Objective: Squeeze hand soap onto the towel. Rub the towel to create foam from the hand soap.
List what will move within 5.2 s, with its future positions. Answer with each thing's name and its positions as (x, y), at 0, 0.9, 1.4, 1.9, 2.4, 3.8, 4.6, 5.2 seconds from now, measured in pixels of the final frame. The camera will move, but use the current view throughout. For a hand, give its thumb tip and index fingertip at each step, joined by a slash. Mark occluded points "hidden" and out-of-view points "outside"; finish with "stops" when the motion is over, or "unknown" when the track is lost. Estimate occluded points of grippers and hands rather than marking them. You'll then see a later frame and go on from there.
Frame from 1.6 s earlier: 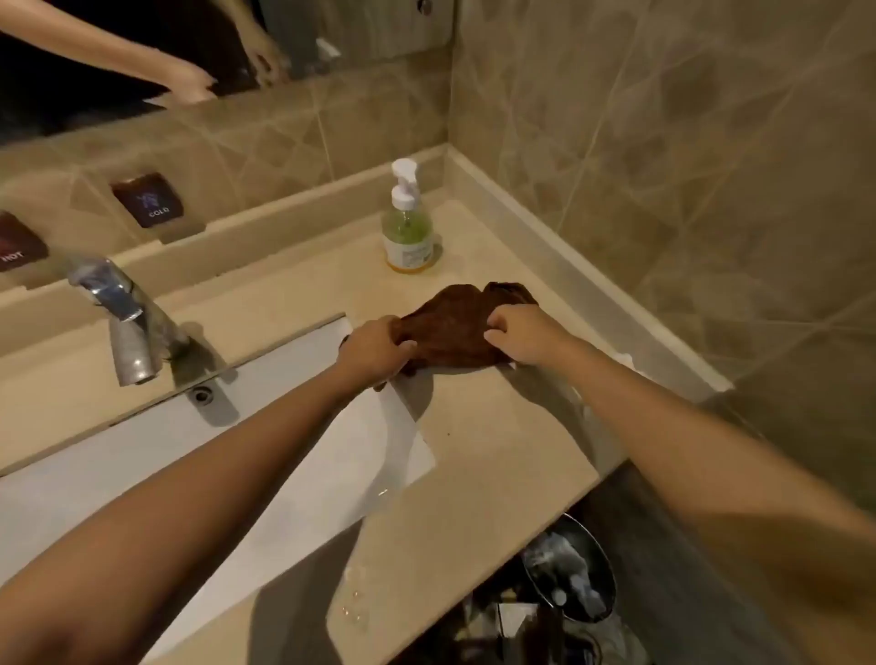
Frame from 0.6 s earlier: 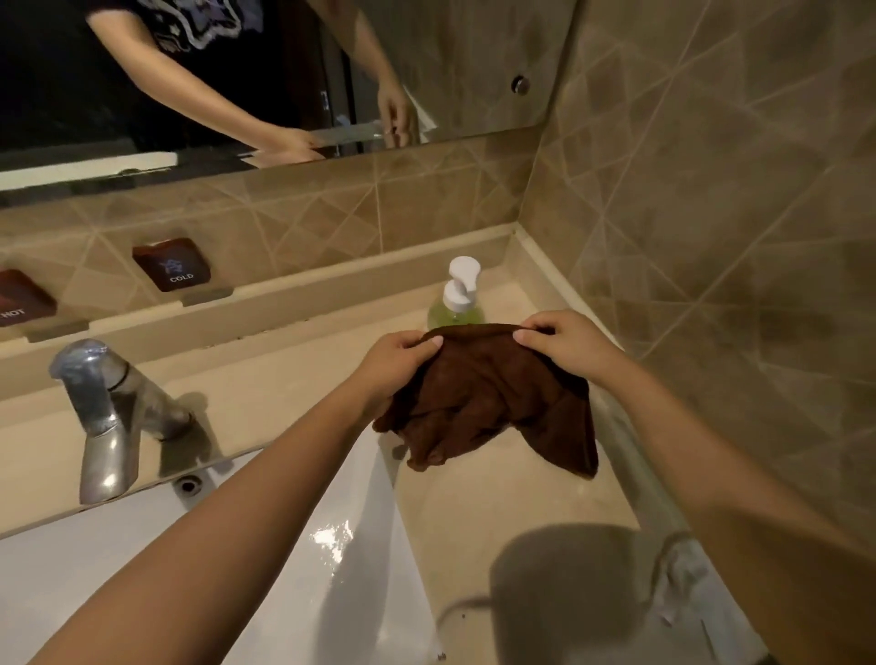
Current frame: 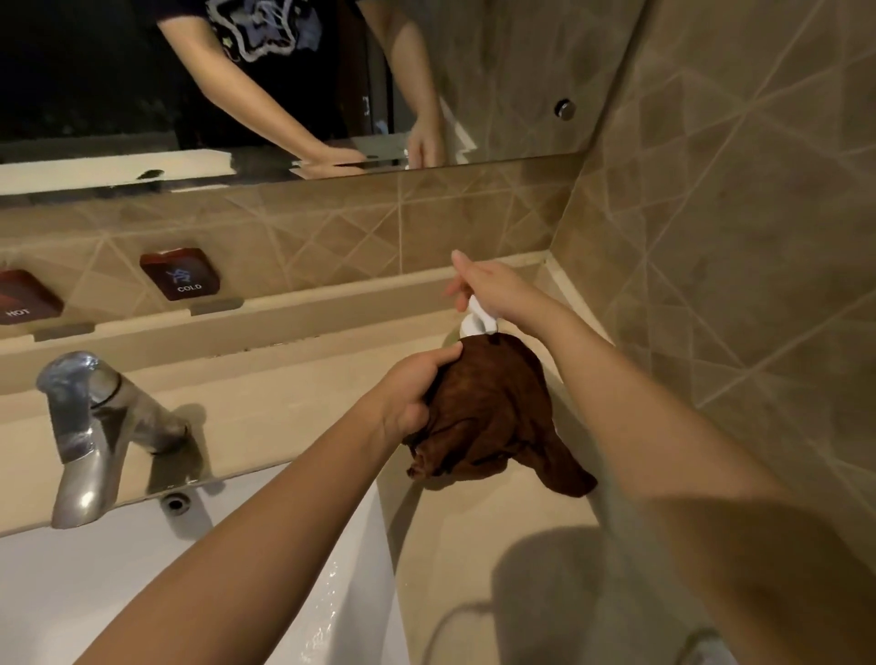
brown towel: (490, 409) (490, 408) (493, 407) (490, 405) (462, 449) outside outside outside
left hand: (465, 349)/(484, 364) (466, 347)/(486, 359) (468, 350)/(489, 355) (467, 361)/(491, 356) (442, 380)/(471, 387) (12, 523)/(35, 657) outside outside
right hand: (453, 253)/(442, 297) (458, 280)/(463, 317) (457, 280)/(462, 317) (462, 273)/(462, 313) (483, 246)/(483, 283) (13, 521)/outside outside outside

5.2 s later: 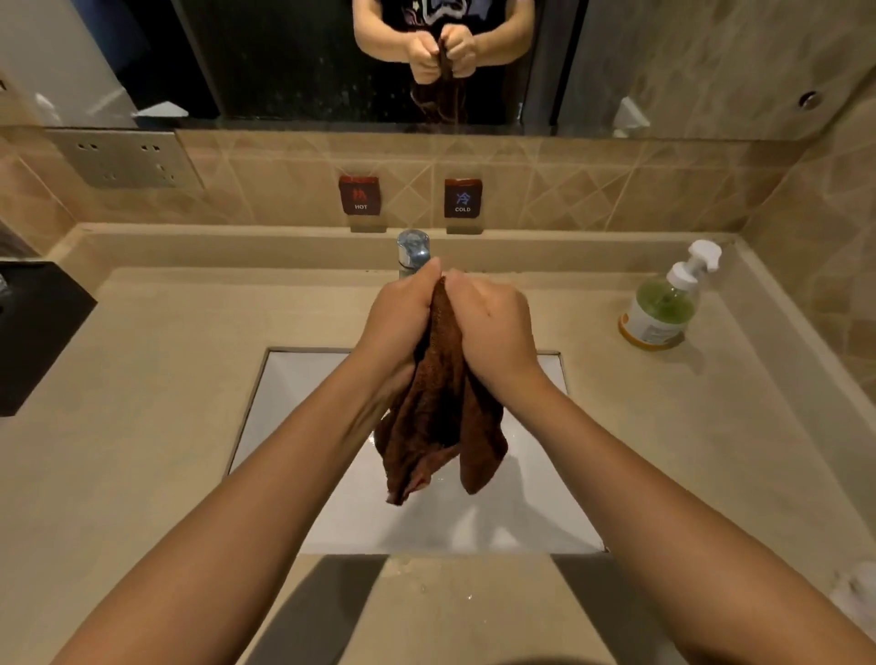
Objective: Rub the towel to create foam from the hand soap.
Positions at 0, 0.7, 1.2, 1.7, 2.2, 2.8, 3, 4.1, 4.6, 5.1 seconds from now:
brown towel: (439, 398) (465, 355) (495, 421) (471, 414) (496, 386) (490, 377) (473, 395) (470, 399) (471, 425) (493, 399)
left hand: (446, 260)/(465, 288) (426, 289)/(437, 310) (486, 285)/(523, 312) (477, 274)/(487, 288) (520, 284)/(534, 299) (514, 278)/(525, 288) (500, 275)/(509, 282) (489, 295)/(506, 316) (486, 282)/(517, 296) (521, 292)/(553, 315)
right hand: (452, 267)/(462, 321) (527, 322)/(536, 336) (512, 268)/(518, 321) (462, 301)/(472, 357) (528, 246)/(534, 291) (520, 241)/(522, 289) (502, 256)/(502, 308) (486, 265)/(489, 322) (489, 271)/(485, 332) (522, 252)/(521, 297)

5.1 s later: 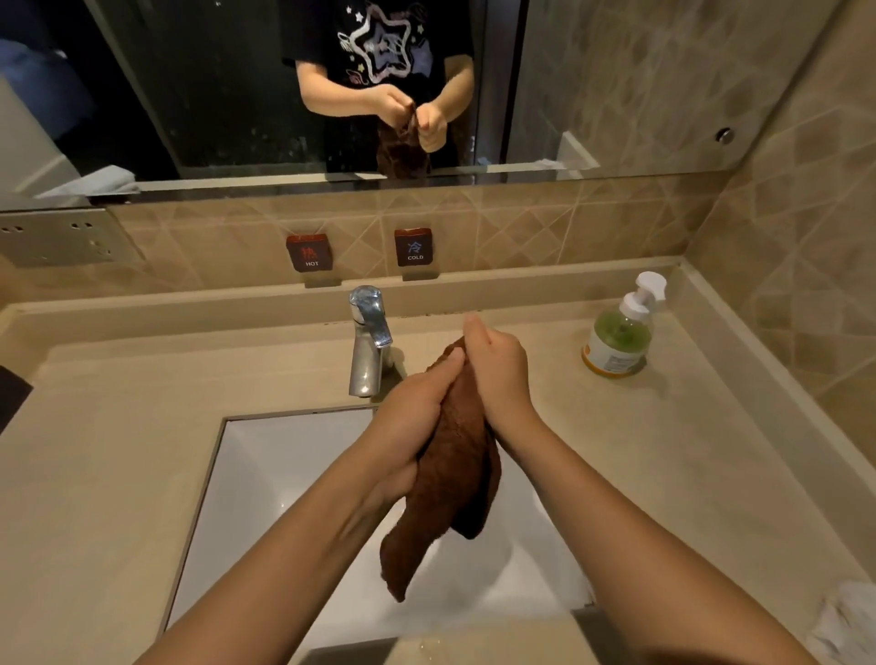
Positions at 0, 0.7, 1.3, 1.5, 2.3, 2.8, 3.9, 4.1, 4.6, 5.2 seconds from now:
brown towel: (452, 469) (430, 451) (436, 433) (454, 510) (439, 494) (435, 488) (475, 443) (458, 446) (457, 420) (429, 490)
left hand: (469, 354)/(502, 379) (392, 418)/(392, 429) (412, 355)/(448, 388) (435, 361)/(468, 396) (436, 363)/(451, 371) (434, 381)/(434, 393) (408, 435)/(399, 436) (440, 466)/(429, 455) (394, 377)/(405, 394) (424, 361)/(431, 385)
right hand: (469, 308)/(472, 356) (464, 363)/(475, 405) (445, 362)/(464, 421) (461, 328)/(453, 390) (435, 339)/(431, 405) (430, 340)/(436, 404) (487, 406)/(472, 401) (475, 391)/(459, 392) (485, 358)/(488, 377) (424, 360)/(421, 412)

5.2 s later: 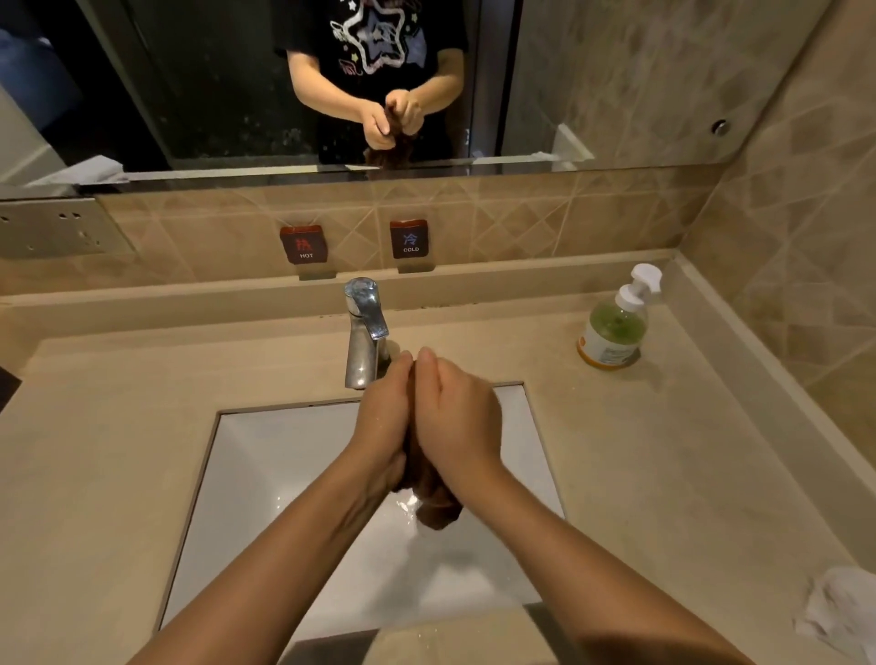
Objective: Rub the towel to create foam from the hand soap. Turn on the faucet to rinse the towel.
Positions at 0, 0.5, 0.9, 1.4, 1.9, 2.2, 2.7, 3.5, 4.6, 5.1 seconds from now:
brown towel: (427, 480) (439, 467) (438, 475) (431, 425) (412, 412) (417, 426) (402, 460) (414, 472) (360, 496) (366, 471)
left hand: (421, 352)/(429, 375) (428, 365)/(435, 383) (433, 372)/(431, 383) (419, 387)/(443, 397) (405, 368)/(424, 365) (369, 347)/(404, 366) (390, 360)/(415, 382) (426, 371)/(432, 387) (372, 460)/(397, 432) (363, 421)/(388, 436)
right hand: (421, 350)/(418, 402) (454, 317)/(454, 369) (442, 315)/(450, 367) (469, 321)/(489, 361) (481, 429)/(442, 446) (510, 388)/(498, 384) (401, 361)/(398, 417) (420, 333)/(416, 389) (392, 465)/(371, 437) (402, 455)/(388, 425)

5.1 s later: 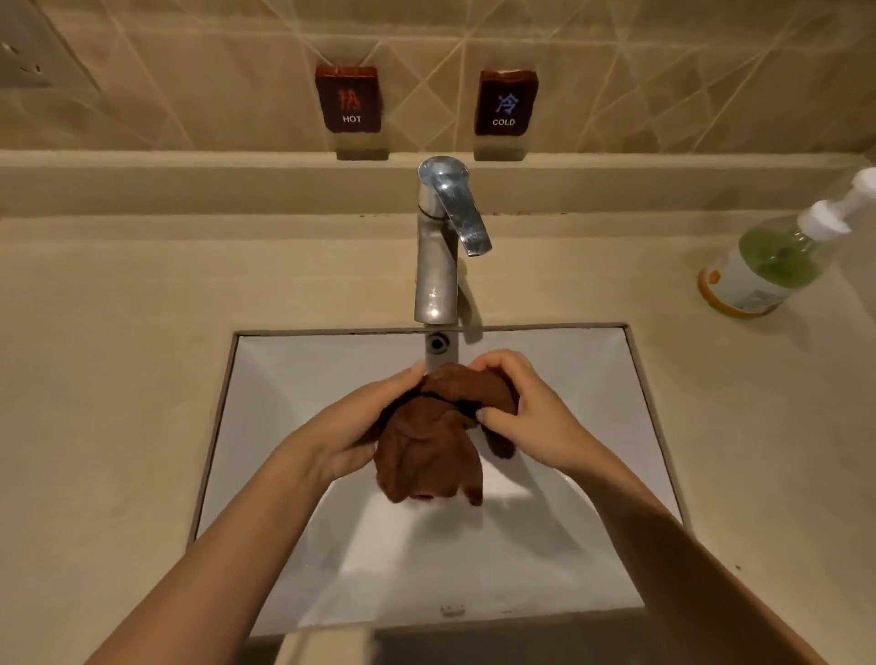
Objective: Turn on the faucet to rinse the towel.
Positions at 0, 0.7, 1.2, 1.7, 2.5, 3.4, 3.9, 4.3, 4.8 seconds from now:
brown towel: (435, 432) (455, 398) (453, 394) (453, 394) (436, 409) (439, 424) (436, 420) (433, 397) (435, 408)
chrome faucet lever: (456, 203) (455, 188) (451, 185) (452, 183) (471, 194) stops
left hand: (436, 369)/(465, 389) (444, 362)/(447, 348) (442, 353)/(447, 334) (441, 349)/(446, 330) (427, 388)/(434, 360) (425, 340)/(440, 353) (426, 330)/(446, 358) (412, 347)/(416, 357) (409, 329)/(439, 352)
right hand: (480, 413)/(464, 374) (437, 172)/(431, 208) (432, 168)/(449, 207) (433, 169)/(453, 202) (446, 377)/(434, 370) (429, 338)/(427, 353) (433, 328)/(432, 351) (448, 391)/(449, 382) (430, 352)/(429, 375)

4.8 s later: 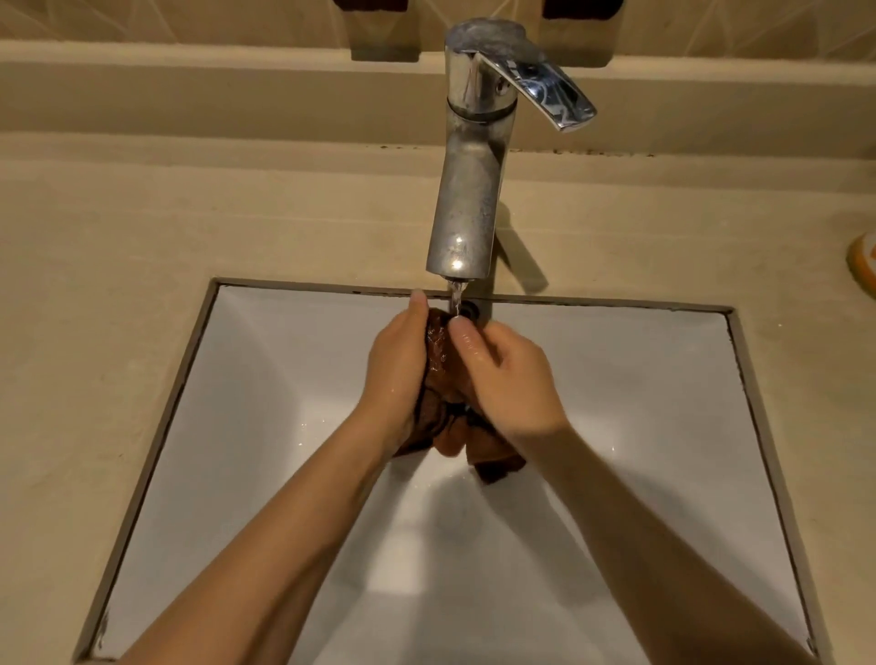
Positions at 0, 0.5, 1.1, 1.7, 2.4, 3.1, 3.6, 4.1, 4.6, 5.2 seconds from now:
brown towel: (452, 398) (454, 455) (449, 419) (448, 381) (463, 425) (468, 441) (458, 432) (468, 424) (462, 454) (452, 379)
left hand: (426, 291)/(464, 324) (451, 313)/(479, 353) (429, 281)/(464, 322) (423, 313)/(440, 312) (468, 323)/(488, 342) (460, 307)/(483, 338) (434, 301)/(459, 347) (459, 318)/(479, 340) (444, 319)/(475, 354) (413, 328)/(441, 351)
right hand: (451, 321)/(446, 352) (475, 316)/(450, 362) (459, 295)/(446, 340) (482, 272)/(482, 309) (474, 289)/(468, 315) (488, 282)/(460, 317) (482, 311)/(443, 339) (482, 310)/(452, 339) (470, 311)/(448, 346) (506, 251)/(483, 265)

